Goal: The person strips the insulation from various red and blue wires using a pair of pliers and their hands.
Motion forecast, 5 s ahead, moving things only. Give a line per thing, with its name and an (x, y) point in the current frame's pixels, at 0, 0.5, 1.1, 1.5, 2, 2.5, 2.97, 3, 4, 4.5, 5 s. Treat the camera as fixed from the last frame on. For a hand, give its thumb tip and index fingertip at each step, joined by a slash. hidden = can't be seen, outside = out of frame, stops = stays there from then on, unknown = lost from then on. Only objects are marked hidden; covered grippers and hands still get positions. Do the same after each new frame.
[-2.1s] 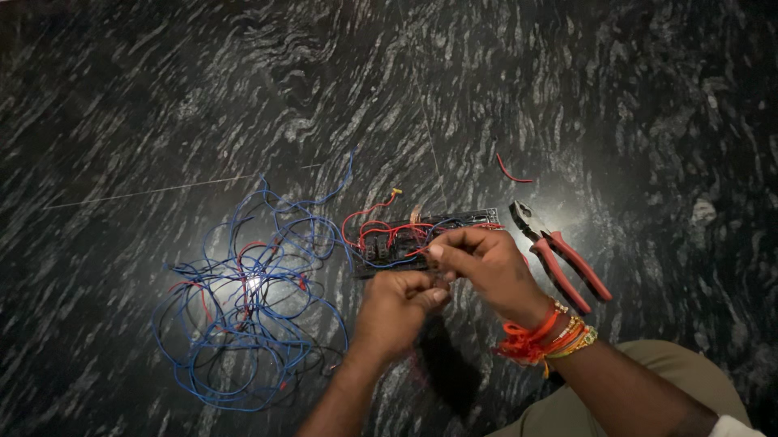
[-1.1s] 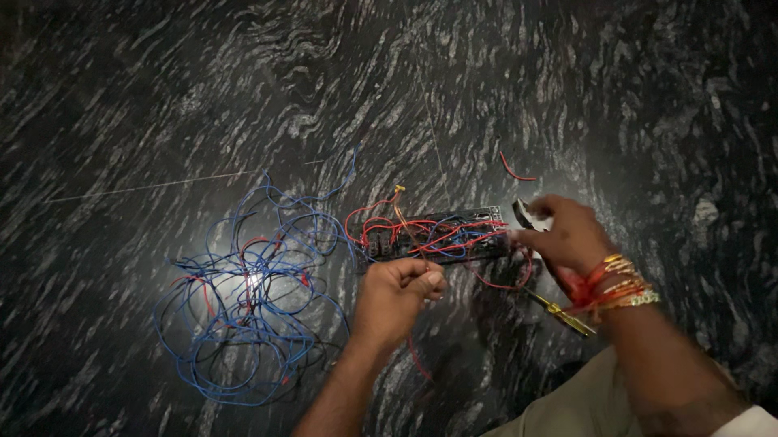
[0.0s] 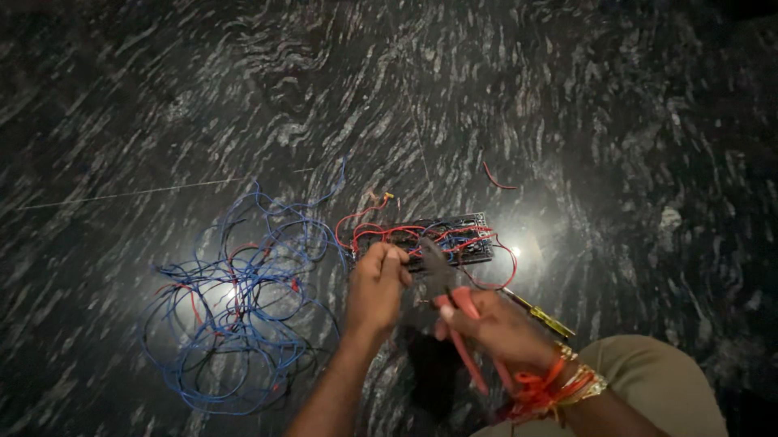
red-handled pliers: (453, 303) (448, 294) (448, 295) (450, 297) (539, 225) (463, 313) (457, 325) (452, 327) (403, 345) (432, 317) (440, 305)
red wire with stripped copper end: (389, 249) (399, 251) (400, 252) (412, 256) (471, 304) (385, 251) (343, 237) (337, 236) (322, 238) (359, 258) (397, 263)
left hand: (393, 255)/(403, 263) (399, 258)/(411, 268) (399, 258)/(412, 270) (412, 262)/(421, 274) (463, 339)/(477, 338) (387, 253)/(400, 261) (350, 238)/(368, 238) (345, 237)/(362, 237) (314, 237)/(326, 233) (339, 244)/(352, 237) (422, 272)/(409, 270)
right hand: (452, 304)/(441, 306) (436, 308)/(441, 317) (438, 303)/(448, 307) (435, 295)/(452, 322) (521, 217)/(519, 240) (458, 331)/(462, 335) (451, 334)/(451, 354) (450, 334)/(444, 354) (398, 352)/(384, 361) (416, 319)/(416, 337) (439, 322)/(438, 315)

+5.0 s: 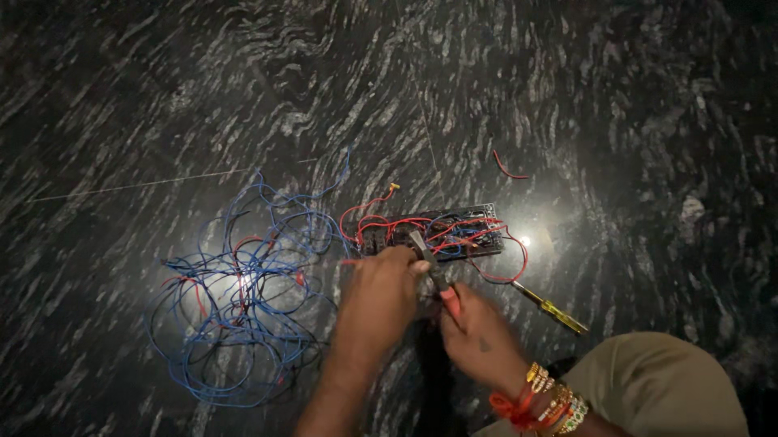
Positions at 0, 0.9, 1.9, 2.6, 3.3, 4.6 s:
red-handled pliers: (446, 295) (445, 294) (460, 288) (458, 294) (459, 291) (482, 267)
red wire with stripped copper end: (402, 251) (417, 255) (417, 268) (421, 271) (425, 313) (458, 294)
left hand: (428, 261)/(415, 259) (409, 267)/(412, 269) (447, 280)/(406, 289) (443, 274)/(417, 293) (429, 283)/(433, 287) (458, 311)/(458, 326)
right hand: (445, 311)/(445, 304) (442, 308)/(450, 302) (460, 310)/(475, 320) (443, 298)/(441, 311) (457, 300)/(462, 296) (465, 275)/(476, 284)

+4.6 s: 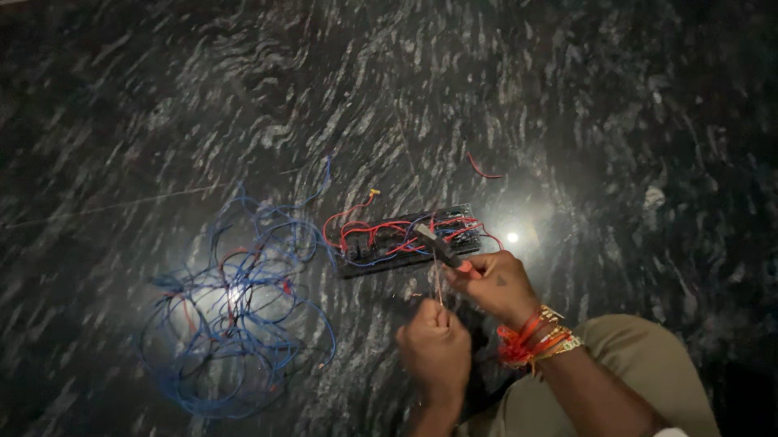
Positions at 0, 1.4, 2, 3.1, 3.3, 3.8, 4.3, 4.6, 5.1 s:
red-handled pliers: (461, 266) (442, 264) (444, 267) (440, 278) (440, 289) (405, 315) (407, 362) (396, 356) (400, 348)
red wire with stripped copper end: (439, 294) (409, 262) (372, 244) (368, 265) (367, 262) (354, 273) (361, 279) (349, 274) (313, 273)
left hand: (439, 310)/(439, 325) (414, 265)/(411, 282) (389, 227)/(382, 187) (435, 282)/(390, 286) (432, 288)/(399, 288) (369, 257)/(363, 265) (336, 238)/(332, 241) (323, 238)/(317, 246) (313, 254)/(316, 247)
right hand: (445, 274)/(456, 283) (431, 277)/(429, 276) (432, 274)/(436, 281) (433, 297)/(433, 286) (429, 318)/(412, 286) (399, 331)/(400, 313) (403, 331)/(403, 318) (393, 364)/(369, 336) (393, 362)/(370, 328)

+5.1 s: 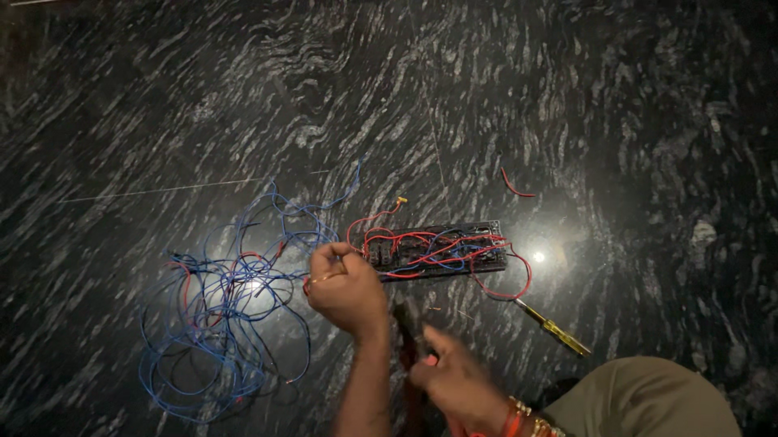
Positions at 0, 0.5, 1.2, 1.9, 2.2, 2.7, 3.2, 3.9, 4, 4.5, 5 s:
red-handled pliers: (419, 361) (426, 346) (452, 338) (436, 336) (433, 338) (446, 336) (440, 326) (427, 339) (430, 338) (442, 324) (425, 332)
red wire with stripped copper end: (340, 274) (367, 276) (405, 281) (413, 300) (414, 302) (401, 313) (393, 284) (388, 279) (391, 281) (401, 282) (407, 290)
left hand: (342, 256)/(345, 249) (369, 254)/(373, 249) (405, 260)/(410, 253) (384, 273)/(391, 264) (382, 271)/(390, 265) (384, 276)/(390, 272) (343, 260)/(350, 249) (337, 259)/(345, 249) (342, 259)/(352, 248) (370, 260)/(381, 253) (382, 267)/(386, 263)
right hand: (412, 374)/(391, 336) (420, 352)/(408, 333) (431, 330)/(433, 338) (417, 338)/(415, 338) (416, 343)/(415, 339) (415, 330)/(433, 334) (423, 352)/(406, 320) (415, 355)/(408, 348) (414, 352)/(408, 349) (428, 340)/(422, 318) (406, 331)/(408, 339)

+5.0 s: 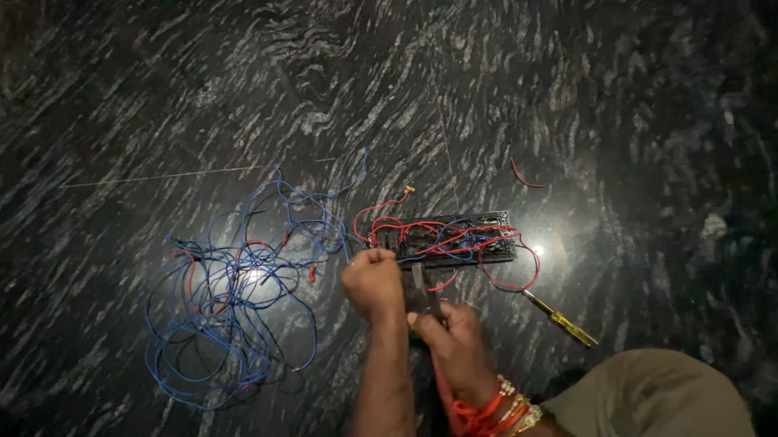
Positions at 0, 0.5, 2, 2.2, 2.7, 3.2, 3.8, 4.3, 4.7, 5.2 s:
red-handled pliers: (429, 323) (430, 324) (435, 304) (454, 315) (443, 294) (446, 289) (447, 289) (461, 284) (466, 275) (459, 272)
red wire with stripped copper end: (411, 282) (414, 287) (401, 244) (387, 249) (395, 234) (386, 250) (418, 280) (404, 269) (412, 251) (408, 239)
left hand: (386, 259)/(390, 254) (386, 258)/(391, 252) (389, 228)/(381, 253) (354, 239)/(384, 263) (380, 243)/(395, 250) (372, 249)/(380, 254) (446, 330)/(434, 349) (428, 264)/(431, 216) (436, 251)/(431, 254) (421, 246)/(422, 250)
right hand: (411, 321)/(412, 330) (424, 323)/(433, 333) (432, 347)/(414, 316) (451, 341)/(448, 351) (445, 322)/(438, 319) (440, 314)/(423, 289) (444, 307)/(432, 298) (445, 302)/(437, 306) (463, 296)/(446, 281) (466, 294)/(463, 287)

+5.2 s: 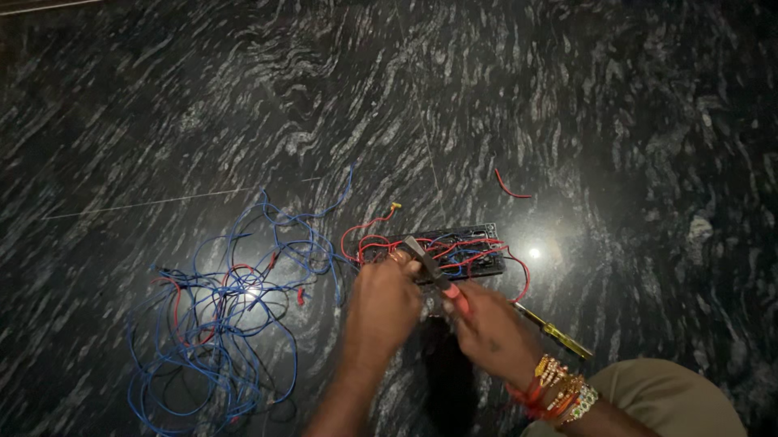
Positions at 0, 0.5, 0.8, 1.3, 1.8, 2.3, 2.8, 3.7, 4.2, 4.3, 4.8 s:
red-handled pliers: (450, 290) (462, 296) (466, 305) (465, 307) (470, 311) (460, 298) (453, 304) (443, 338) (446, 350) stops
red wire with stripped copper end: (396, 259) (404, 282) (406, 287) (412, 290) (426, 291) (410, 280) (421, 291) (402, 233) (414, 273) (420, 278) (452, 279)
left hand: (409, 266)/(411, 269) (455, 290)/(413, 291) (456, 299)/(415, 311) (452, 300)/(418, 308) (448, 293)/(426, 309) (448, 302)/(393, 313) (449, 329)/(413, 338) (395, 245)/(414, 244) (423, 273)/(437, 280) (428, 278)/(441, 284) (450, 303)/(470, 279)
right hand: (458, 312)/(454, 305) (461, 304)/(477, 321) (459, 324)/(475, 334) (452, 329)/(471, 353) (453, 322)/(458, 339) (446, 318)/(453, 331) (447, 324)/(449, 328) (454, 352)/(448, 342) (430, 324)/(442, 306) (450, 293)/(464, 262) (474, 272)/(467, 264)

